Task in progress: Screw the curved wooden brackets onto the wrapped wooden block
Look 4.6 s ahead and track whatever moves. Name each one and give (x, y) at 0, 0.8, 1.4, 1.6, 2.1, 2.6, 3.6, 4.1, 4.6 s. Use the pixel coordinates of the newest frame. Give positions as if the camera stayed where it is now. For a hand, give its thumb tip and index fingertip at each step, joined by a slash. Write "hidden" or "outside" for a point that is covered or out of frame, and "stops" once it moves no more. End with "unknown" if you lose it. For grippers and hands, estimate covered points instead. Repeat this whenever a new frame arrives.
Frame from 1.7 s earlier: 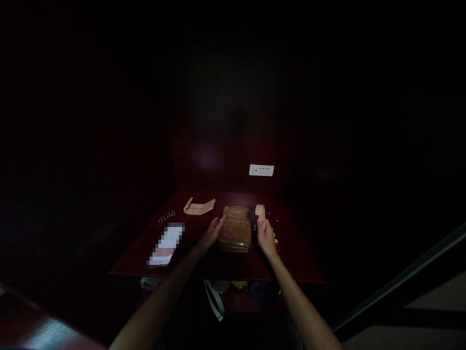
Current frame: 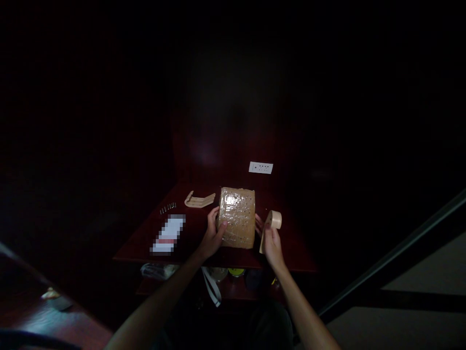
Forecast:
plastic-wrapped wooden block: (237, 218) (235, 215) (236, 214) (236, 213) (234, 216) (233, 214) (239, 212) (236, 225) (227, 228)
curved wooden bracket: (269, 225) (242, 246) (239, 245) (240, 243) (243, 260) (262, 250) (254, 252) (249, 237) (239, 236)
left hand: (225, 220)/(219, 207) (224, 221)/(217, 207) (223, 222)/(216, 207) (224, 223)/(216, 208) (221, 222)/(215, 208) (221, 221)/(214, 208) (226, 224)/(216, 206) (225, 220)/(220, 215) (214, 221)/(214, 216)
right hand: (268, 225)/(261, 223) (255, 246)/(257, 249) (253, 248)/(253, 251) (253, 247)/(253, 250) (257, 265)/(252, 258) (275, 248)/(273, 254) (268, 255)/(266, 255) (261, 229)/(260, 233) (251, 228)/(250, 233)

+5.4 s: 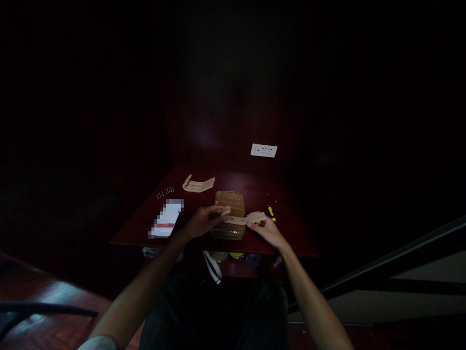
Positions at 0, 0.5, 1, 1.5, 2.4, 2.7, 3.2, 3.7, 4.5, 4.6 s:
left hand: (226, 217)/(228, 209) (226, 221)/(227, 212) (224, 224)/(227, 216) (225, 226)/(226, 218) (226, 228)/(227, 220) (228, 228)/(227, 220) (226, 229)/(227, 220) stops
right hand: (250, 224)/(248, 217) (250, 229)/(247, 220) (249, 230)/(247, 222) (247, 231)/(245, 222) (246, 231)/(245, 222) (246, 231)/(245, 222) (250, 232)/(247, 220) stops

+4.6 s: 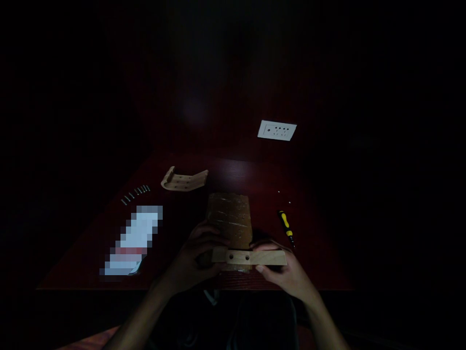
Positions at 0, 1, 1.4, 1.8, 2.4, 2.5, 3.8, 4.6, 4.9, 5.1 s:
curved wooden bracket: (245, 258) (247, 260) (246, 258) (246, 258) (244, 255) (244, 256) (241, 252) stops
left hand: (223, 263)/(229, 246) (221, 267)/(228, 251) (220, 265)/(227, 248) (222, 265)/(228, 248) (223, 258)/(228, 242) (223, 258)/(227, 241) (226, 259)/(229, 242) (149, 200)/(157, 189) (122, 194)/(120, 189) (132, 202)/(128, 202)
right hand: (259, 268)/(255, 253) (261, 273)/(255, 256) (260, 270)/(254, 253) (259, 268)/(255, 253) (267, 270)/(262, 245) (264, 267)/(260, 248) (253, 263)/(251, 238) (247, 260)/(246, 243) stops

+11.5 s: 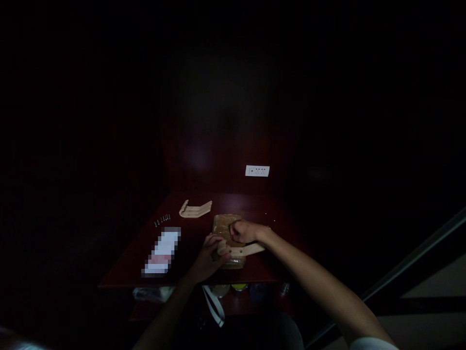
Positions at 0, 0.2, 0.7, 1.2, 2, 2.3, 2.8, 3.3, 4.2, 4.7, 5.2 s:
curved wooden bracket: (241, 251) (241, 252) (238, 253) (226, 250) (227, 250) (224, 249) (225, 249) (241, 251) stops
yellow and black screwdriver: (274, 235) (274, 235) (274, 235) (274, 235) (274, 235) (274, 235) (274, 235) (274, 235) (273, 228) (240, 227) (228, 234)
right hand: (236, 238)/(233, 238) (240, 234)/(238, 234) (243, 246)/(237, 246) (234, 248)/(228, 251) (233, 252)/(232, 255) (232, 254)/(232, 257) (233, 253)/(229, 253) (272, 232)/(272, 231) (266, 228)/(272, 235) (239, 238)/(241, 235) (229, 246)/(230, 245)

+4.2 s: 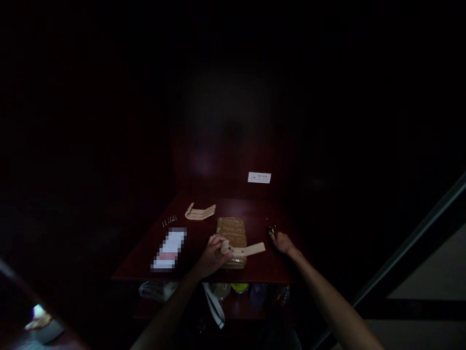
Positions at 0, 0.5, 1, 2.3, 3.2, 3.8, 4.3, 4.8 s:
curved wooden bracket: (242, 252) (241, 251) (240, 251) (235, 255) (226, 245) stops
yellow and black screwdriver: (272, 231) (241, 228) (230, 235) (234, 246) (233, 249) (235, 252) (236, 251) (238, 248)
right hand: (266, 232)/(272, 240) (240, 239)/(242, 236) (230, 246)/(231, 246) (235, 250)/(234, 250) (239, 252)/(232, 251) (240, 253)/(234, 252) (241, 253)/(236, 253) (240, 253)/(239, 255)

